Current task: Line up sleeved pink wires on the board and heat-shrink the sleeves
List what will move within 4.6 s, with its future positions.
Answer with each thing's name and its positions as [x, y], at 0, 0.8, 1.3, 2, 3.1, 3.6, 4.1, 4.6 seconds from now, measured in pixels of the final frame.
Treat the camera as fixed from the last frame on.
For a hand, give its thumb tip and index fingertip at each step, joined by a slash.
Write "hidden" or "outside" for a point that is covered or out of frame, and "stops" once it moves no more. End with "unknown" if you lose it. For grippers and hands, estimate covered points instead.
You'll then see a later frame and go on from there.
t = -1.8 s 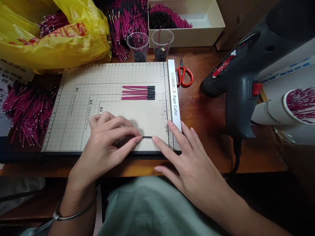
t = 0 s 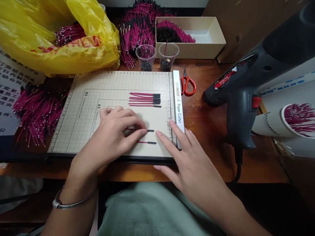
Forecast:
left hand: [146, 127]/[144, 132] [148, 130]/[146, 135] [147, 132]/[146, 135] [145, 133]/[144, 138] [145, 111]/[144, 114] [149, 130]/[146, 135] [151, 132]/[148, 137] [149, 132]/[146, 138]
right hand: [157, 161]/[156, 132] [155, 164]/[155, 134] [158, 164]/[156, 138] [158, 163]/[158, 137] [158, 151]/[161, 123] [159, 166]/[158, 138] stops

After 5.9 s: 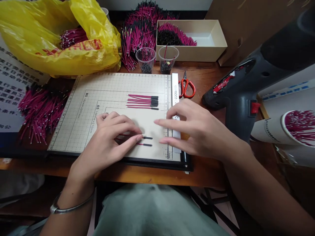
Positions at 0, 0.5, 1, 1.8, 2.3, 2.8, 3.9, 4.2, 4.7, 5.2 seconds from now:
pink wire with black sleeve: [142, 107] [142, 107] [152, 109] [147, 124] [146, 130] [146, 131] [147, 131] [146, 132] [147, 132] [142, 131]
left hand: [143, 134]/[140, 137] [141, 126]/[141, 129] [153, 109]/[150, 113] [146, 121]/[143, 126] [145, 128]/[142, 133] [145, 129]/[143, 133] [145, 129]/[143, 134] [145, 130]/[142, 134] [145, 130]/[143, 134] [144, 116]/[142, 121]
right hand: [159, 141]/[155, 123] [158, 157]/[160, 136] [163, 142]/[164, 135] [161, 146]/[159, 135] [161, 139]/[153, 134] [162, 139]/[155, 134] [162, 139]/[155, 134] [161, 139]/[157, 136] stops

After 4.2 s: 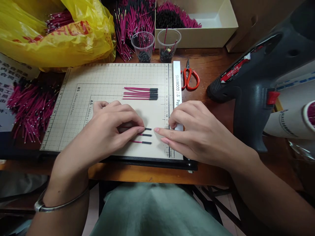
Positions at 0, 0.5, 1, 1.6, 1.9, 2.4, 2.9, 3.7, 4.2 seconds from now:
pink wire with black sleeve: [145, 128] [145, 129] [133, 127] stops
pink wire with black sleeve: [140, 99] [140, 99] [140, 99] [151, 100] [150, 99] [147, 110] [144, 121] stops
left hand: [143, 127]/[141, 131] [144, 126]/[142, 131] [142, 111]/[141, 117] [148, 99]/[148, 105] [149, 95]/[147, 103] [147, 108]/[145, 114] [142, 119]/[140, 125] stops
right hand: [161, 137]/[157, 133] [162, 137]/[157, 132] [163, 135]/[157, 130] [163, 134]/[158, 130] [163, 134]/[159, 131] [164, 134]/[158, 131] [163, 132]/[154, 123] stops

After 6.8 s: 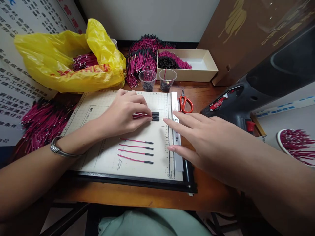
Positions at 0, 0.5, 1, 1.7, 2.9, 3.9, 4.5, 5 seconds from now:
pink wire with black sleeve: [151, 120] [151, 120] [152, 122] [149, 133] [149, 135] [149, 137] stops
left hand: [151, 117]/[150, 119] [152, 117]/[149, 119] [151, 120]/[149, 123] [148, 132]/[144, 135] [148, 135]/[143, 137] [150, 139]/[144, 139] [147, 137]/[141, 139] [147, 136]/[141, 139]
right hand: [169, 144]/[166, 122] [168, 149]/[161, 127] [167, 153]/[160, 133] [165, 155]/[156, 133] [164, 156]/[154, 136] [167, 157]/[156, 137] stops

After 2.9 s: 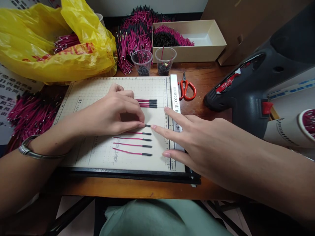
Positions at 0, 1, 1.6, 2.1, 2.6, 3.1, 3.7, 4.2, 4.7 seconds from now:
pink wire with black sleeve: [146, 125] [146, 127] [144, 127] [143, 127] [136, 126] stops
pink wire with black sleeve: [146, 107] [146, 107] [146, 107] [146, 107] [147, 107] [146, 111] [145, 118] stops
left hand: [145, 126]/[140, 128] [146, 129]/[141, 130] [143, 127]/[137, 131] [143, 127]/[138, 131] [145, 108]/[141, 112] [145, 109]/[142, 112] [144, 118]/[140, 121] stops
right hand: [164, 147]/[152, 126] [167, 148]/[154, 127] [165, 149]/[153, 128] [166, 149]/[154, 128] [167, 140]/[158, 117] [164, 136]/[158, 116] [164, 138]/[154, 120] stops

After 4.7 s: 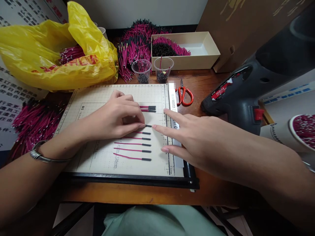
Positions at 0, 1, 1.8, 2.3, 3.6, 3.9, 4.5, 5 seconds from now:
pink wire with black sleeve: [146, 125] [146, 125] [145, 127] [145, 127] [138, 127] stops
pink wire with black sleeve: [146, 111] [146, 111] [146, 111] [146, 111] [143, 117] [146, 118] [144, 122] [145, 122]
left hand: [145, 126]/[141, 129] [145, 126]/[141, 128] [144, 126]/[141, 129] [144, 127]/[141, 131] [143, 117]/[138, 119] [144, 118]/[141, 121] [143, 123]/[139, 125] [144, 123]/[140, 125]
right hand: [162, 145]/[154, 126] [163, 145]/[154, 126] [163, 144]/[153, 127] [163, 146]/[154, 127] [163, 137]/[156, 119] [162, 139]/[153, 121] [162, 141]/[152, 123] [162, 142]/[153, 124]

